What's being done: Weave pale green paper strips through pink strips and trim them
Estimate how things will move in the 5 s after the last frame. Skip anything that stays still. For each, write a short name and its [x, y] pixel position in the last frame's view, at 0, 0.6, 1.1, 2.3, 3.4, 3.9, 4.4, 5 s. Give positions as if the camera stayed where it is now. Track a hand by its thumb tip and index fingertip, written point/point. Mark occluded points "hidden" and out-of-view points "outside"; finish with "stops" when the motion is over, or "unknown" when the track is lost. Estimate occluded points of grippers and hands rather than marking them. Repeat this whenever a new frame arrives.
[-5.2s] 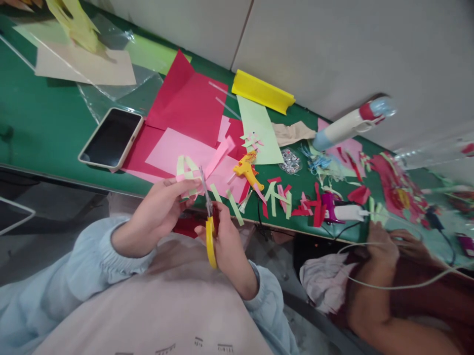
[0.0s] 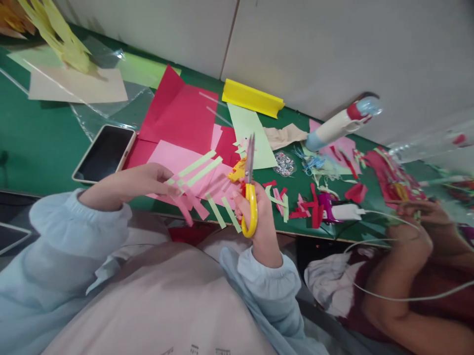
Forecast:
woven pink and green paper strips: [181, 185] [179, 184] [181, 184] [181, 185] [193, 171] [204, 169] [190, 181] [186, 184]
left hand: [175, 175]/[175, 175] [172, 178]/[173, 167] [175, 176]/[175, 162] [178, 175]/[180, 164] [187, 207]/[179, 214] [165, 193]/[162, 197] [190, 178]/[182, 189] [190, 183]/[176, 186]
right hand: [231, 190]/[240, 183] [239, 203]/[251, 190] [242, 196]/[252, 184] [198, 176]/[196, 172] [206, 163]/[206, 168] [214, 162]/[214, 166] [200, 171]/[199, 172] [213, 183]/[207, 181]

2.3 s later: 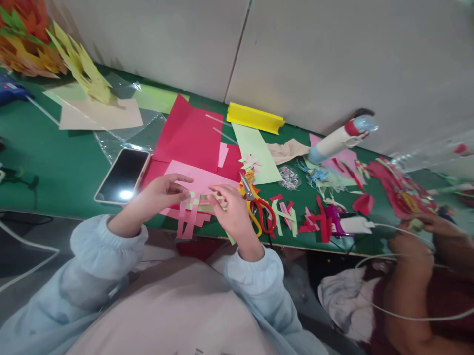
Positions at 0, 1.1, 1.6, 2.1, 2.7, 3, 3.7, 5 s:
yellow and red handled scissors: [254, 202] [254, 202] [254, 202] [254, 202] [254, 202] [254, 202] [252, 203] [252, 217]
woven pink and green paper strips: [194, 203] [205, 191] [216, 188] [203, 200] [198, 202] [197, 200] [196, 196] [198, 195]
left hand: [191, 194]/[192, 183] [200, 225]/[193, 232] [179, 211]/[175, 214] [204, 198]/[196, 208] [203, 201]/[189, 204] unknown
right hand: [210, 195]/[207, 190] [217, 183]/[217, 187] [225, 181]/[225, 185] [213, 191]/[211, 191] [223, 200]/[217, 198] [241, 201]/[235, 200] [256, 218]/[263, 206] [249, 232]/[252, 211]

